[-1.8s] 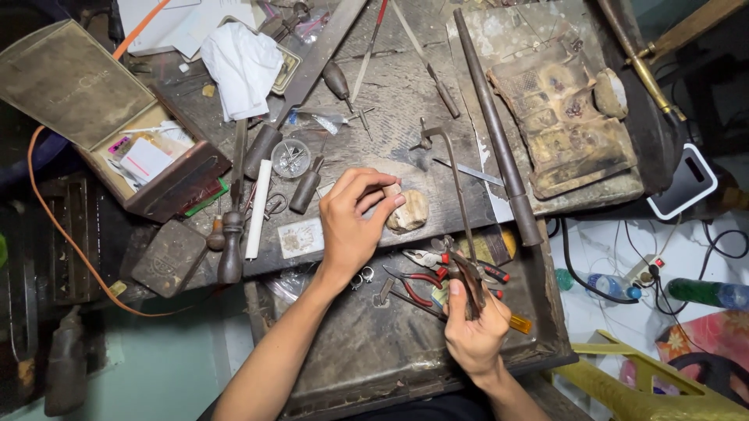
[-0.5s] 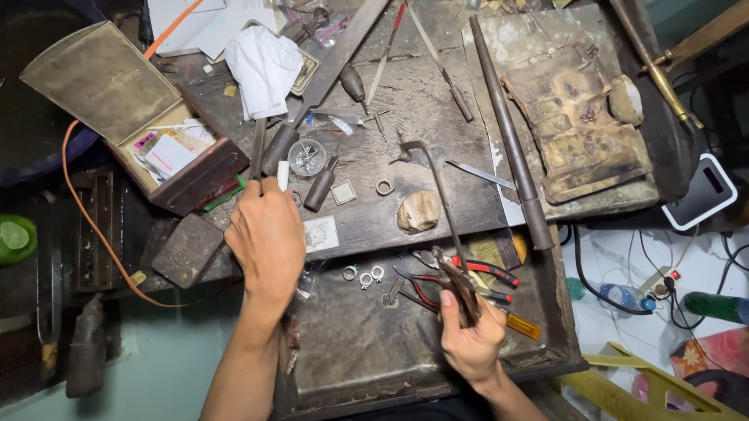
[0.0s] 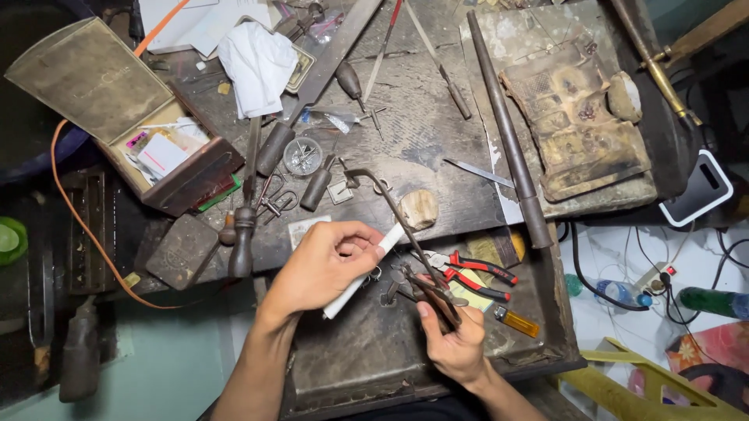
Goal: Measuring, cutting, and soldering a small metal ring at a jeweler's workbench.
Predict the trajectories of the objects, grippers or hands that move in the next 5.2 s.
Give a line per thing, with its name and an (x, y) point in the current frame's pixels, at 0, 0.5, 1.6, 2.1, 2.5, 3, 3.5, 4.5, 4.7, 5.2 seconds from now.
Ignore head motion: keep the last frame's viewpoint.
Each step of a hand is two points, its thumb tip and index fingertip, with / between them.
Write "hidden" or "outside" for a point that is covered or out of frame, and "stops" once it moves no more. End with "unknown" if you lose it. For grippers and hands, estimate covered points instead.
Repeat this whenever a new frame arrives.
jeweler's frame saw: (410, 243) (442, 237) (438, 220) (432, 223) (434, 225) (431, 217) (441, 240) (447, 238) (432, 215) (436, 225)
small metal ring: (382, 186) (382, 186) (411, 182) (416, 183) stops
white wax candle stick: (364, 271) (276, 208) stops
left hand: (381, 252)/(386, 256) (284, 199)/(274, 188) (407, 187)/(411, 180) (407, 188)/(407, 189) (410, 189)/(406, 192) stops
right hand: (421, 306)/(423, 284) (439, 308)/(437, 295) (443, 282)/(433, 285) (442, 279)/(447, 257) (446, 284)/(452, 265) (449, 275)/(449, 247) (456, 306)/(462, 281) (460, 306)/(464, 278) (444, 274)/(450, 246) (451, 286)/(454, 256)

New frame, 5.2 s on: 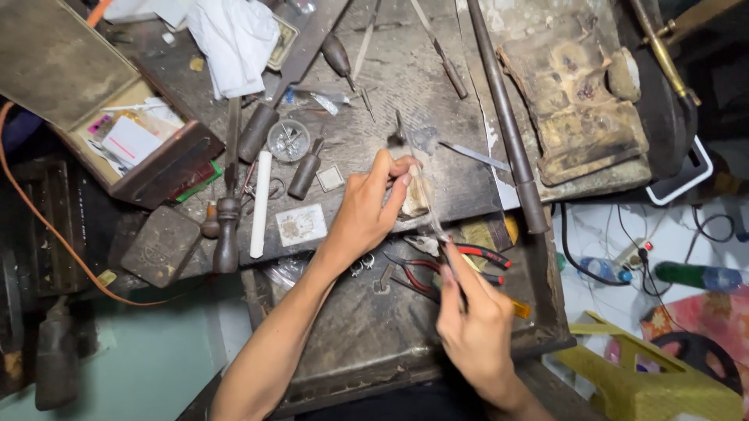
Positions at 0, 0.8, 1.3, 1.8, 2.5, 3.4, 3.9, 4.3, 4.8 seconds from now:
jeweler's frame saw: (431, 213) (430, 218) (424, 195) (439, 225) (431, 211) (440, 223) (429, 210) (441, 221) (464, 205)
left hand: (405, 178)/(394, 182) (409, 180)/(396, 181) (406, 178)/(396, 179) (408, 177)/(398, 180) (407, 177)/(398, 180) (408, 176)/(397, 180) (409, 176)/(395, 182) (408, 177)/(396, 183) (409, 175)/(412, 170)
right hand: (448, 276)/(451, 245) (447, 282)/(448, 249) (439, 261)/(444, 229) (455, 294)/(462, 266) (445, 274)/(449, 239) (453, 292)/(461, 263) (442, 272)/(444, 237) (453, 296)/(463, 270) (459, 276)/(468, 248)

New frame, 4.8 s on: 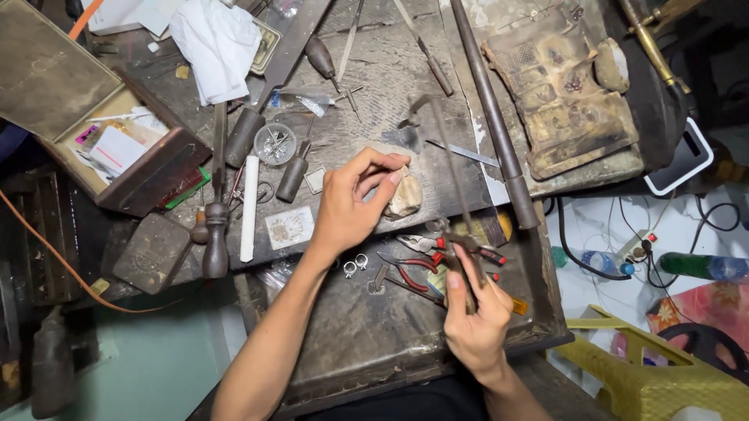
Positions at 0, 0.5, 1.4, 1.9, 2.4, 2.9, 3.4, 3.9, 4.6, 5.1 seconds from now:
jeweler's frame saw: (454, 205) (421, 201) (416, 198) (426, 219) (416, 194) (426, 222) (418, 191) (427, 223) (430, 222) (418, 200)
left hand: (396, 177)/(400, 171) (393, 177)/(388, 183) (394, 177)/(387, 185) (389, 177)/(390, 181) (391, 177)/(383, 186) (391, 177)/(385, 184) (395, 179)/(383, 188) (392, 178)/(387, 185) (392, 177)/(385, 188) (392, 179)/(382, 188)
right hand: (450, 277)/(459, 248) (437, 263)/(439, 240) (431, 260)/(434, 232) (441, 289)/(445, 261) (430, 256)/(433, 230) (440, 294)/(445, 263) (431, 257)/(433, 229) (445, 292)/(446, 260) (444, 289)/(449, 261) (432, 269)/(436, 235)

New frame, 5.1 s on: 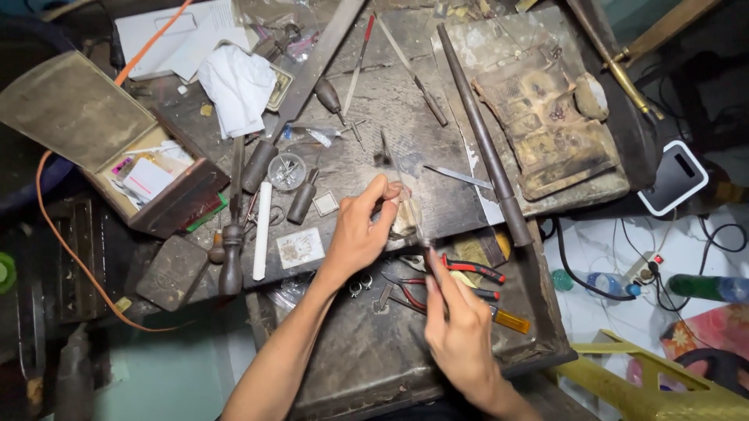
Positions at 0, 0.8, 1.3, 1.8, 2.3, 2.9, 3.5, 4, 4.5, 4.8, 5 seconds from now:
jeweler's frame saw: (415, 220) (423, 238) (413, 221) (422, 236) (414, 227) (409, 217) (410, 216) (424, 243) (412, 223) (413, 213) (421, 238)
right hand: (430, 285)/(433, 252) (441, 302)/(443, 275) (428, 279)/(429, 247) (437, 296)/(441, 267) (431, 291)/(433, 261) (426, 274)/(427, 242) (429, 273)/(428, 243) (443, 305)/(445, 279) (429, 279)/(429, 248) (431, 283)/(434, 252) (436, 298)/(438, 269)

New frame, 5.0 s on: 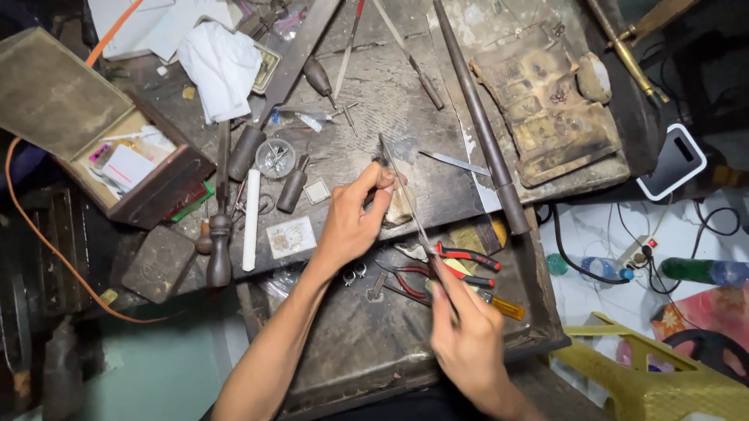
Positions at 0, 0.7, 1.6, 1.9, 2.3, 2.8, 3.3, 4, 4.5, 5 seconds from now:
jeweler's frame saw: (419, 229) (413, 211) (415, 212) (414, 212) (425, 228) (422, 227) (446, 202) (449, 165) (444, 159) (444, 159)
small metal ring: (396, 181) (393, 180) (394, 179) (393, 179) (395, 180) (393, 179) (391, 178) (387, 184) (377, 195) (399, 215)
left hand: (386, 189)/(378, 200) (384, 188)/(372, 199) (384, 187)/(373, 198) (383, 187)/(374, 197) (384, 188)/(371, 197) (383, 185)/(372, 195) (382, 183)/(379, 184) (385, 194)/(388, 173) (375, 205)/(377, 178) (397, 224)/(393, 199)
right hand: (434, 290)/(437, 261) (426, 273)/(431, 248) (429, 274)/(434, 248) (429, 274)/(433, 246) (441, 295)/(439, 265) (437, 293)/(440, 262) (456, 257)/(467, 230) (478, 215)/(485, 194) (496, 218)/(498, 210) (394, 223)/(401, 205)

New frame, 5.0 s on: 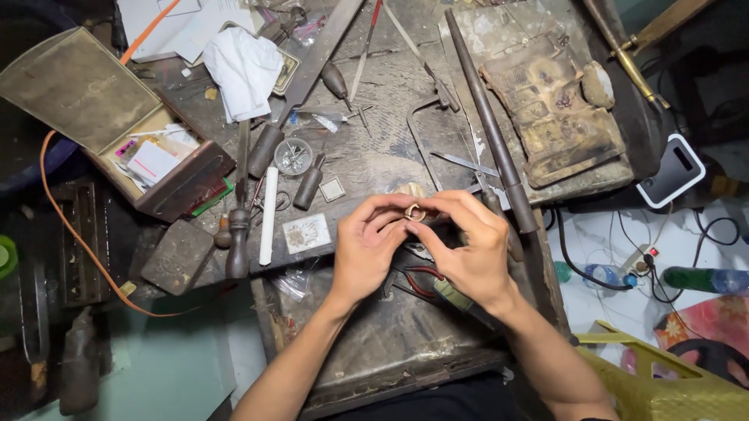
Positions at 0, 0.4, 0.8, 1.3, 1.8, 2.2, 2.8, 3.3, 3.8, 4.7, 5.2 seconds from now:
small metal ring: (415, 213) (439, 203) (466, 188) (560, 149) stops
orange lighter: (512, 310) (512, 310) (512, 310) (512, 310) (512, 310) (512, 310) (512, 310) (512, 310) (496, 323) hidden hidden
left hand: (412, 223)/(408, 199) (422, 226)/(424, 215) (435, 236)/(438, 214) (516, 209)/(530, 194) (528, 208)/(529, 194) (530, 204)/(532, 189) (528, 200)/(523, 189) (528, 200)/(522, 192) (525, 201)/(523, 188) (548, 188)/(503, 204) (526, 170)/(540, 149)
right hand: (412, 220)/(419, 202) (438, 206)/(443, 188) (468, 193)/(466, 174) (557, 155)/(562, 135) (553, 205)/(555, 195) (454, 325)/(463, 305) (477, 388)/(467, 369) (471, 393)/(462, 375) (518, 308)/(512, 295) (621, 189)/(631, 193) (626, 83)/(657, 106)

